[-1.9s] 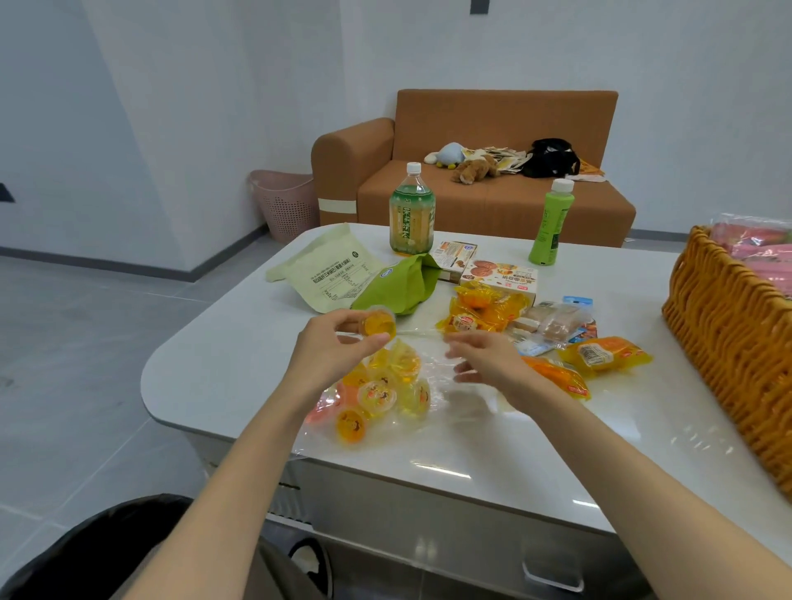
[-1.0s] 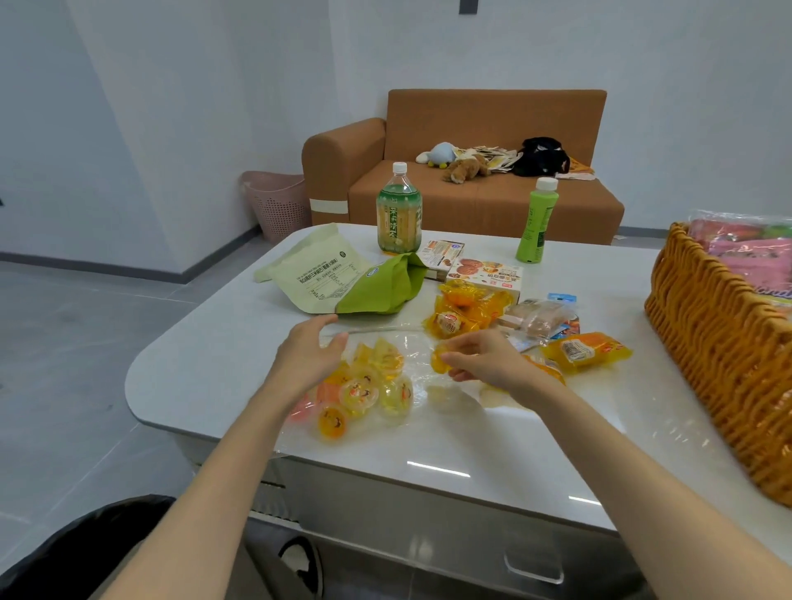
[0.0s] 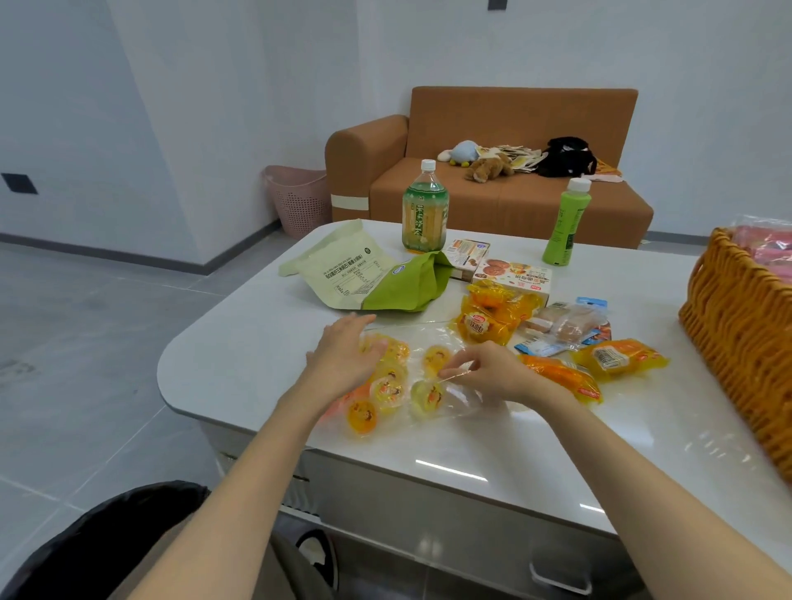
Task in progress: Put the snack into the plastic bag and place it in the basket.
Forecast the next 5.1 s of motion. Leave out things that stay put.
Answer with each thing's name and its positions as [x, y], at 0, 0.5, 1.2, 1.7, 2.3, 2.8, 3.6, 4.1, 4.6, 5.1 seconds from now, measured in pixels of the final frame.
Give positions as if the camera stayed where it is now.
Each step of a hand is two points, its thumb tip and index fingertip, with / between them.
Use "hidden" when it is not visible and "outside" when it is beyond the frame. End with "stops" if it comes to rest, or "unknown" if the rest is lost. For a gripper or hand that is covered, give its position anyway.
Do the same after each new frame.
clear zip bag of jelly cups: [394, 380] [382, 372] [406, 369] [422, 344] [415, 336] [439, 352] [440, 345] [436, 325] [433, 337] [406, 320]
left hand: [383, 336]/[373, 311] [457, 432]/[459, 374] [434, 370]/[434, 369] [375, 278]/[376, 281] [417, 302]/[353, 248] [398, 292]/[406, 291] [379, 278]/[387, 283] [358, 274]/[372, 280] [392, 284]/[404, 294] [345, 279]/[364, 287]
right hand: [440, 371]/[439, 373] [464, 336]/[467, 314] [453, 332]/[462, 337] [498, 261]/[493, 262] [449, 289]/[471, 289] [469, 274]/[487, 287] [473, 301]/[467, 289] [504, 273]/[498, 274] [487, 302]/[487, 310] [478, 294]/[487, 297]

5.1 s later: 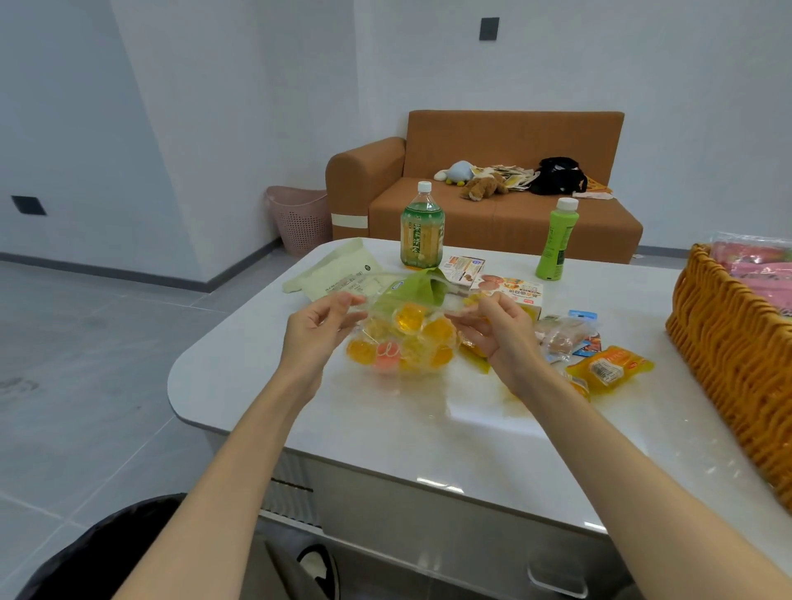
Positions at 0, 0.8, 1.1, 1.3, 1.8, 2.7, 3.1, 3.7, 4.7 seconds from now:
clear zip bag of jelly cups: [403, 332] [419, 380] [422, 388] [420, 390] [419, 388] [418, 380] [421, 385] [429, 381] [416, 384]
left hand: [347, 294]/[364, 302] [384, 415]/[386, 425] [381, 430]/[381, 450] [384, 430]/[379, 447] [370, 429]/[347, 418] [380, 483]/[399, 452] [342, 475]/[370, 450] [419, 363]/[419, 350] [408, 405]/[396, 356]
right hand: [471, 307]/[479, 310] [487, 413]/[478, 410] [493, 411]/[492, 430] [487, 415]/[495, 438] [484, 418]/[503, 425] [468, 437]/[438, 409] [500, 434]/[482, 423] [457, 337]/[450, 322] [460, 362]/[461, 350]

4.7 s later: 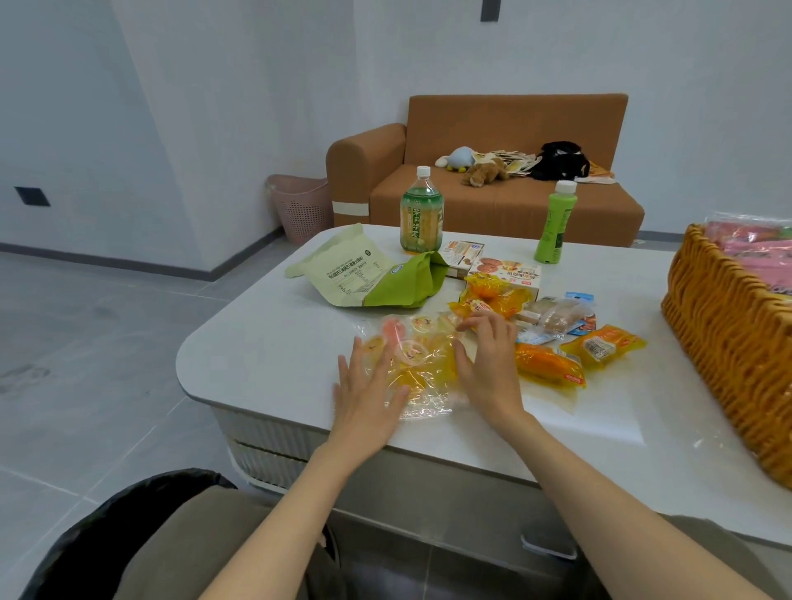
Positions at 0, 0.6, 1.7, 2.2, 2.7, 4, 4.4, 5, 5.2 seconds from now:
clear zip bag of jelly cups: [415, 361] [418, 356] [436, 375] [444, 381] [439, 395] outside outside outside outside
left hand: [407, 381]/[394, 334] [413, 423]/[419, 403] [466, 438]/[465, 434] [406, 338]/[393, 313] [415, 353]/[395, 374] [726, 296]/[618, 257] outside/[705, 227] outside/[742, 236] outside/[733, 245]
right hand: [456, 340]/[458, 329] [456, 414]/[446, 397] [529, 381]/[513, 377] [478, 393]/[486, 418] [482, 404]/[479, 387] outside outside outside outside

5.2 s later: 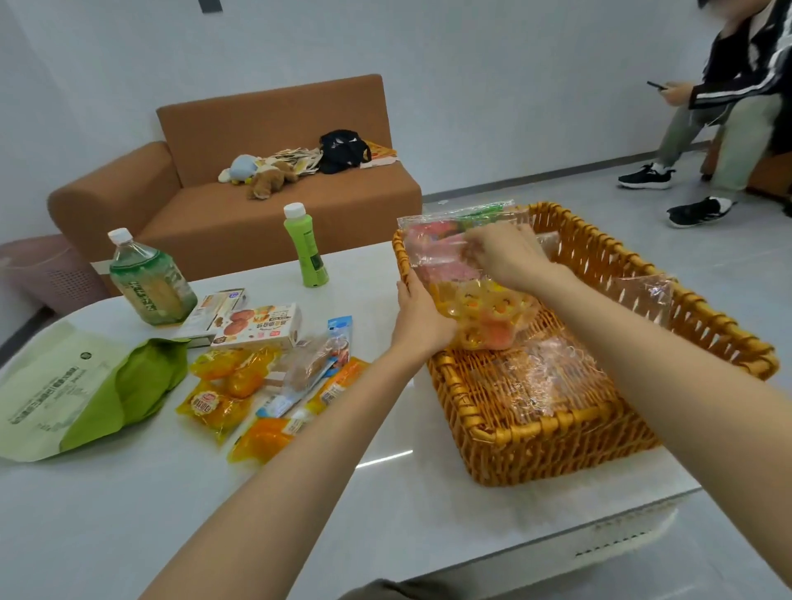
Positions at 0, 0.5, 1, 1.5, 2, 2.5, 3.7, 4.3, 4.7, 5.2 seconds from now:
clear zip bag of jelly cups: [483, 301] [483, 323] [492, 322] [491, 311] [495, 317] [493, 319] [474, 314] stops
clear plastic zip bag: [637, 309] [637, 309] [637, 309] [637, 309] [607, 341] [602, 328] outside outside outside outside
left hand: [464, 319]/[410, 259] [450, 324]/[414, 270] [439, 316]/[420, 260] [435, 305]/[442, 273] [435, 302]/[445, 270] [440, 293]/[437, 259] outside/[1, 530] outside [124, 563]/[127, 533] [152, 585]/[114, 493]
right hand: [478, 241]/[461, 252] [467, 289]/[467, 271] [474, 292]/[478, 278] [555, 409]/[502, 358] [589, 297]/[603, 291] [571, 217]/[570, 217] [70, 402]/[62, 393] [164, 442]/[168, 431] [107, 489]/[112, 479] [171, 470]/[166, 463]

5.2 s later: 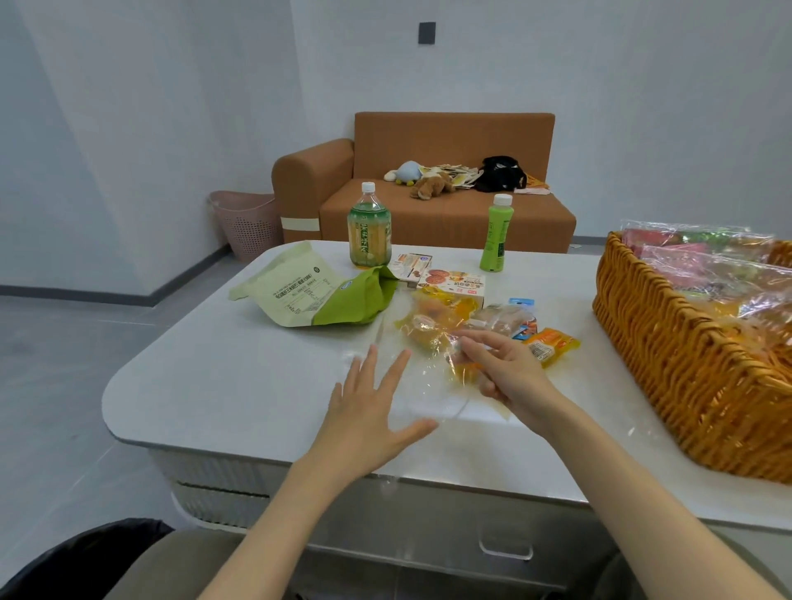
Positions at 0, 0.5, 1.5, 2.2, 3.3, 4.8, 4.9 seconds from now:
clear plastic zip bag: [418, 371] [421, 329] [382, 360] [403, 386] [431, 403] [381, 380] [377, 378]
bread in yellow wrapper: [468, 369] [468, 369] [468, 369] [468, 369] [468, 369] [481, 363] [496, 346]
left hand: [435, 414]/[407, 344] [387, 337]/[339, 287] [322, 344]/[320, 315] [349, 322]/[350, 313] [367, 332]/[396, 329] [330, 334]/[300, 326] [321, 333]/[294, 328]
right hand: [462, 337]/[450, 335] [469, 323]/[457, 316] [465, 359]/[464, 352] [466, 343]/[467, 357] [410, 389]/[398, 373] [482, 365]/[488, 335] [486, 342]/[502, 328]

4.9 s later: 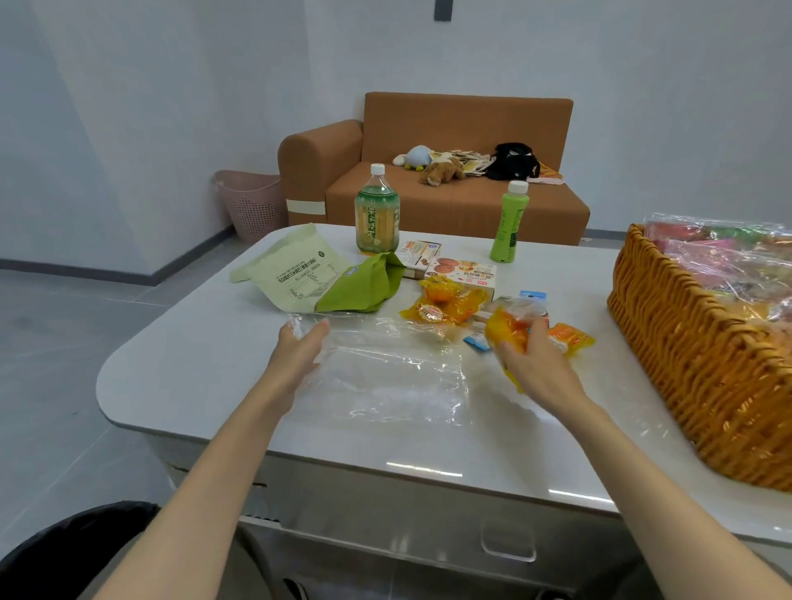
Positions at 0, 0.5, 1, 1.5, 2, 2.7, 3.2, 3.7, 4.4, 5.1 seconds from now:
clear plastic zip bag: [381, 369] [404, 378] [433, 407] [428, 400] [421, 407] [436, 399] [417, 394] [389, 382] [389, 379] [395, 375]
bread in yellow wrapper: [509, 340] [470, 380] [392, 419] [367, 419] [363, 429] [392, 391] [392, 391] [354, 389] [351, 398] [379, 401]
bread in yellow wrapper: [569, 339] [569, 339] [569, 339] [569, 339] [569, 339] [545, 343] [551, 324] [539, 375] [508, 366] [453, 347]
left hand: [324, 319]/[296, 314] [341, 330]/[343, 343] [366, 329]/[381, 339] [360, 312]/[367, 342] [362, 353]/[368, 357] [385, 335]/[388, 341] [362, 330]/[363, 335] [320, 326]/[327, 330] [327, 325]/[338, 341] [359, 325]/[370, 345]
right hand: [497, 335]/[514, 322] [461, 355]/[457, 360] [399, 409]/[393, 404] [387, 410]/[387, 411] [382, 407]/[378, 405] [526, 356]/[533, 323] [563, 319]/[558, 322] [521, 367]/[528, 356] [495, 352]/[499, 347] [466, 344]/[449, 340]

